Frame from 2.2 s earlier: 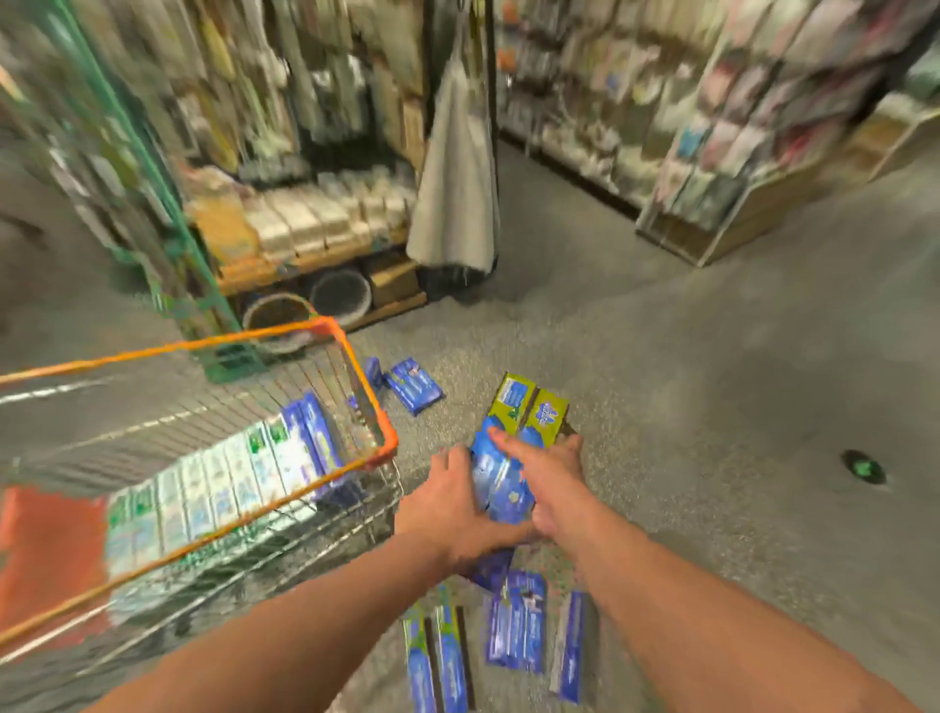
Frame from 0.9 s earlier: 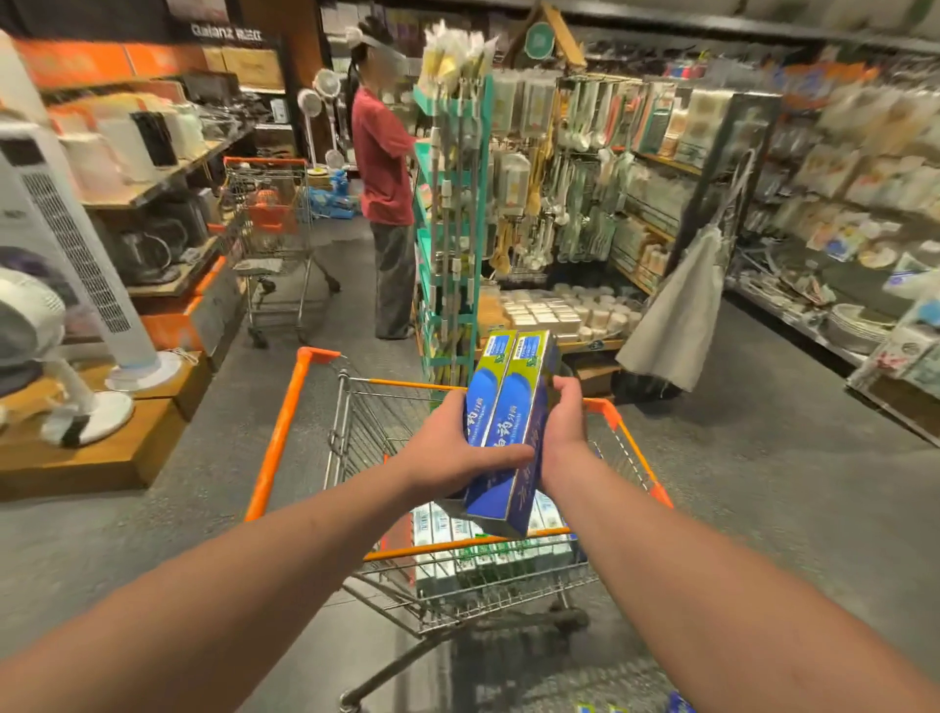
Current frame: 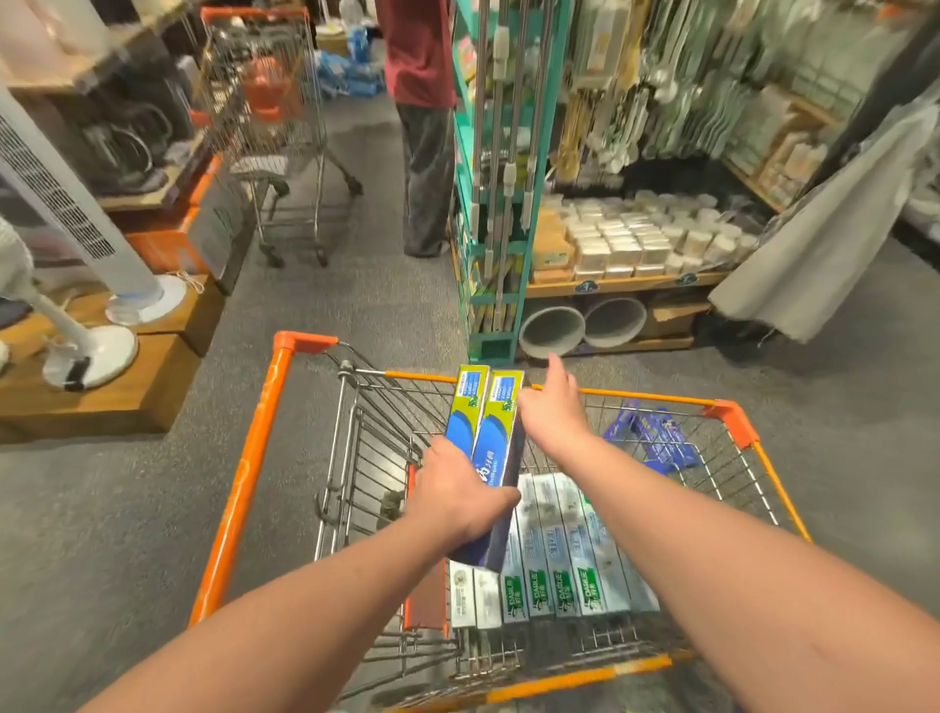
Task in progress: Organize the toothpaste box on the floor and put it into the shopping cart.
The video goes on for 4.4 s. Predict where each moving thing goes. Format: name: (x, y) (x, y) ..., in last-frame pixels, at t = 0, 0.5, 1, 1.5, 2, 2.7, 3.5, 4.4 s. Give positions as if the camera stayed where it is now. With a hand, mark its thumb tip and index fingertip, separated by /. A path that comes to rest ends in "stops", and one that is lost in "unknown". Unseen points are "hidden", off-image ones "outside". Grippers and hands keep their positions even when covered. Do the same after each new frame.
pair of blue and green toothpaste boxes: (482, 459) (494, 503) (483, 541) (470, 548) (464, 542) (468, 536) (477, 568) (477, 568)
left hand: (522, 492)/(459, 459) (490, 538)/(476, 478) (467, 541)/(502, 503) (466, 527)/(499, 529) (445, 527)/(500, 518) (453, 535)/(497, 498) outside/(604, 640) outside
right hand: (521, 397)/(539, 356) (513, 512)/(490, 463) (472, 562)/(513, 520) (463, 572)/(509, 544) (458, 552)/(497, 530) (471, 548)/(504, 520) outside/(700, 707) outside

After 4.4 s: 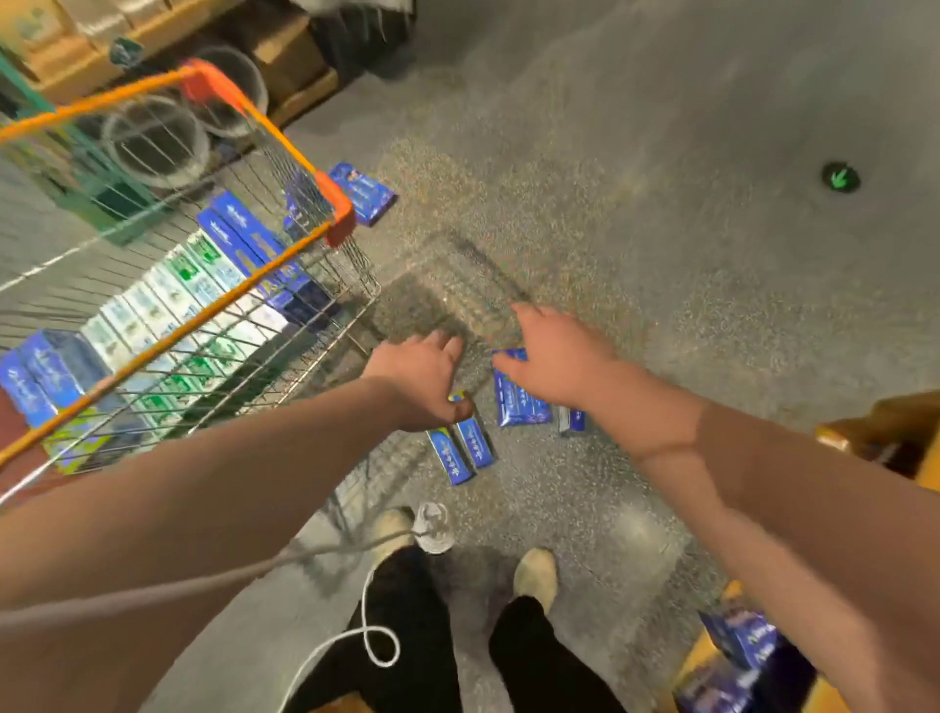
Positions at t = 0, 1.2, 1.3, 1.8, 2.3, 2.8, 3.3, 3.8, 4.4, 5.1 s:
slim blue and green toothpaste box: (446, 450) (448, 450) (448, 451) (450, 446) (457, 447) (463, 443) (460, 441) (465, 440) (449, 432) (180, 354)
slim blue and green toothpaste box: (473, 435) (466, 426) (464, 426) (465, 424) (471, 432) (472, 433) (469, 430) (473, 429) (458, 410) (198, 270)
left hand: (477, 398)/(454, 338) (441, 439)/(452, 430) (435, 441)/(449, 433) (441, 436)/(454, 431) (450, 447)/(457, 437) (462, 436)/(471, 418) (448, 429)/(470, 408) (451, 435)/(464, 411) (431, 430)/(440, 389) (216, 347)/(198, 228)
right hand: (495, 354)/(517, 309) (462, 434)/(475, 416) (460, 442)/(474, 421) (468, 441)/(475, 422) (475, 443)/(478, 425) (472, 438)/(479, 420) (463, 465)/(480, 427) (488, 432)/(489, 425) (465, 458)/(474, 399) (297, 392)/(300, 226)

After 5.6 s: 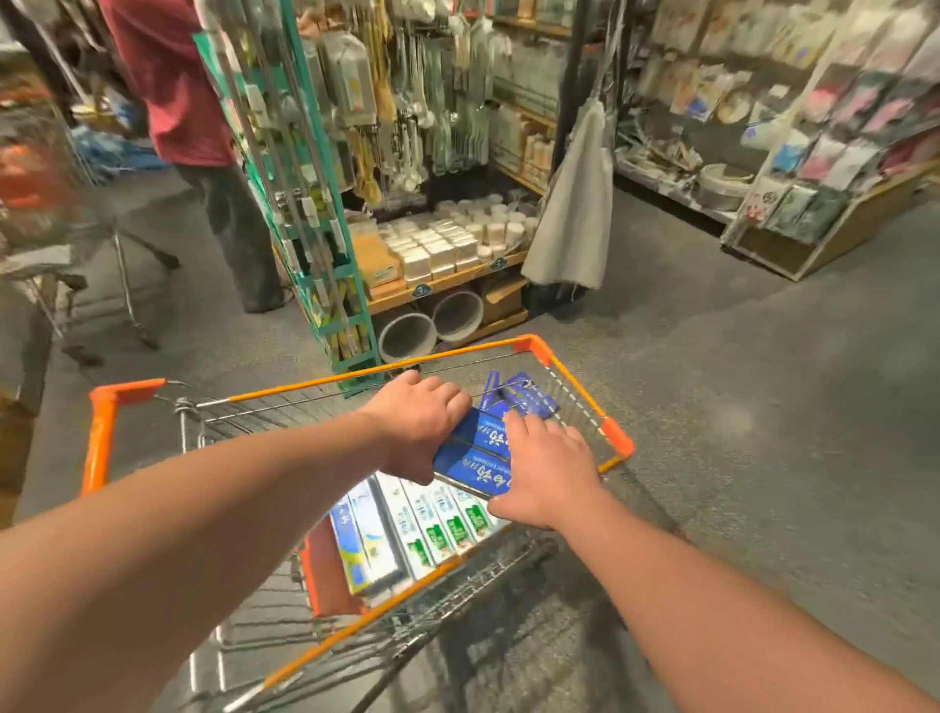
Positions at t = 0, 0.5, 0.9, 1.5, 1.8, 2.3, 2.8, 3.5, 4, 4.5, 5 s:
slim blue and green toothpaste box: (470, 469) (405, 481) (404, 513) (402, 518) (400, 520) (400, 522) (400, 513) (403, 523) (403, 523) hidden hidden
slim blue and green toothpaste box: (486, 435) (418, 455) (417, 490) (415, 497) (413, 500) (414, 502) (413, 496) (423, 517) (423, 517) hidden hidden
left hand: (433, 467)/(459, 405) (371, 460)/(404, 428) (378, 492)/(415, 462) (379, 503)/(423, 469) (381, 509)/(424, 473) (383, 508)/(426, 475) (389, 505)/(424, 466) (377, 459)/(388, 403) (570, 571)/(581, 487) outside (909, 582)/(893, 534)
right hand: (486, 501)/(508, 419) (391, 488)/(433, 448) (386, 522)/(434, 488) (380, 527)/(434, 500) (379, 516)/(429, 500) (389, 519)/(431, 501) (387, 505)/(433, 492) (399, 468)/(441, 430) (626, 583)/(677, 516) outside outside

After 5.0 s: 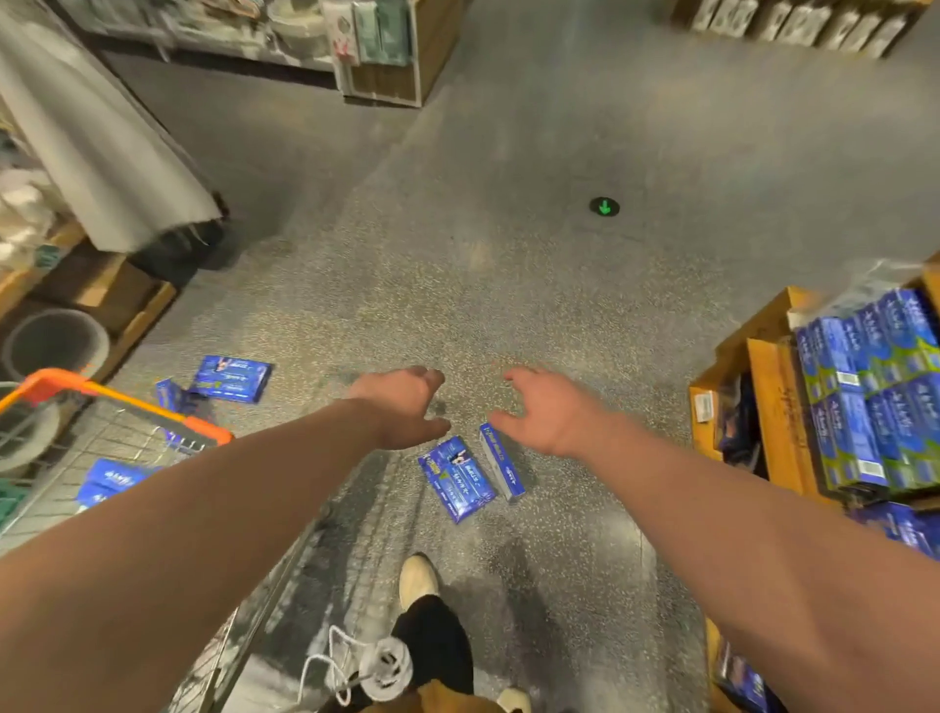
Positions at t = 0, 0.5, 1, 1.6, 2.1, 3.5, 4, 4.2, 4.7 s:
wide blue toothpaste multipack box: (457, 478) (457, 478) (457, 478) (455, 480) (463, 480) (483, 449) (484, 450) (486, 449) (482, 440)
wide blue toothpaste multipack box: (499, 460) (499, 460) (502, 464) (506, 468) (502, 461) (489, 436) (491, 438) (492, 438) (487, 432)
left hand: (451, 418)/(440, 373) (472, 414)/(461, 389) (450, 462)/(456, 444) (438, 482)/(468, 472) (444, 489)/(469, 470) (476, 452)/(475, 418) (479, 455)/(481, 421) (479, 450)/(480, 427) (473, 438)/(467, 414)
right hand: (488, 415)/(504, 367) (477, 407)/(495, 381) (479, 439)/(491, 416) (488, 461)/(498, 431) (497, 457)/(492, 438) (501, 464)/(491, 426) (495, 465)/(500, 443) (485, 461)/(501, 442) (491, 444)/(496, 425)

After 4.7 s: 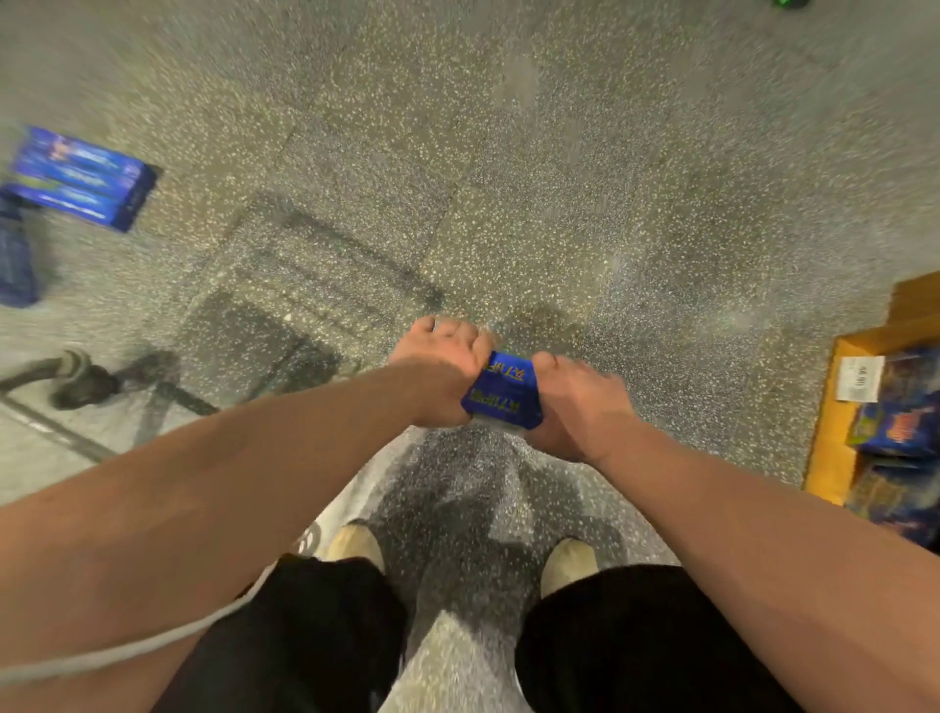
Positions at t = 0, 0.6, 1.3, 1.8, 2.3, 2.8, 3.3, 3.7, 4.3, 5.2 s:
wide blue toothpaste multipack box: (501, 404) hidden hidden hidden outside outside outside outside outside outside
wide blue toothpaste multipack box: (510, 372) hidden hidden hidden outside outside outside outside outside outside

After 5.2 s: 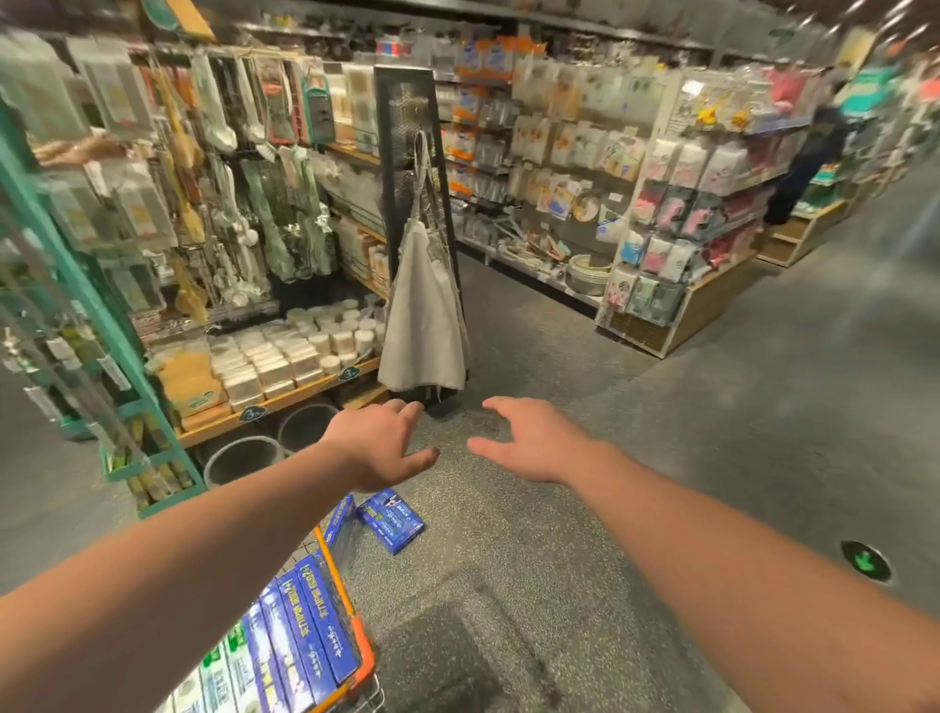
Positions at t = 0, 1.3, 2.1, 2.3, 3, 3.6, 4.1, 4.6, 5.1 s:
wide blue toothpaste multipack box: (391, 519) (391, 519) (391, 519) (391, 519) (391, 519) (390, 519) (358, 521) (349, 515) (349, 520)
left hand: (440, 449)/(415, 408) (352, 345)/(321, 353) (317, 417)/(296, 434) (326, 454)/(307, 471) (341, 527)/(326, 534) (337, 529)/(334, 532) (341, 526)/(337, 530) (355, 531)/(337, 529) (354, 537)/(334, 533)
right hand: (467, 441)/(484, 397) (360, 329)/(343, 323) (317, 422)/(298, 426) (336, 459)/(323, 463) (384, 520)/(366, 534) (386, 513)/(370, 530) (364, 519)/(347, 524) (360, 516)/(345, 513) (358, 516)/(326, 521)

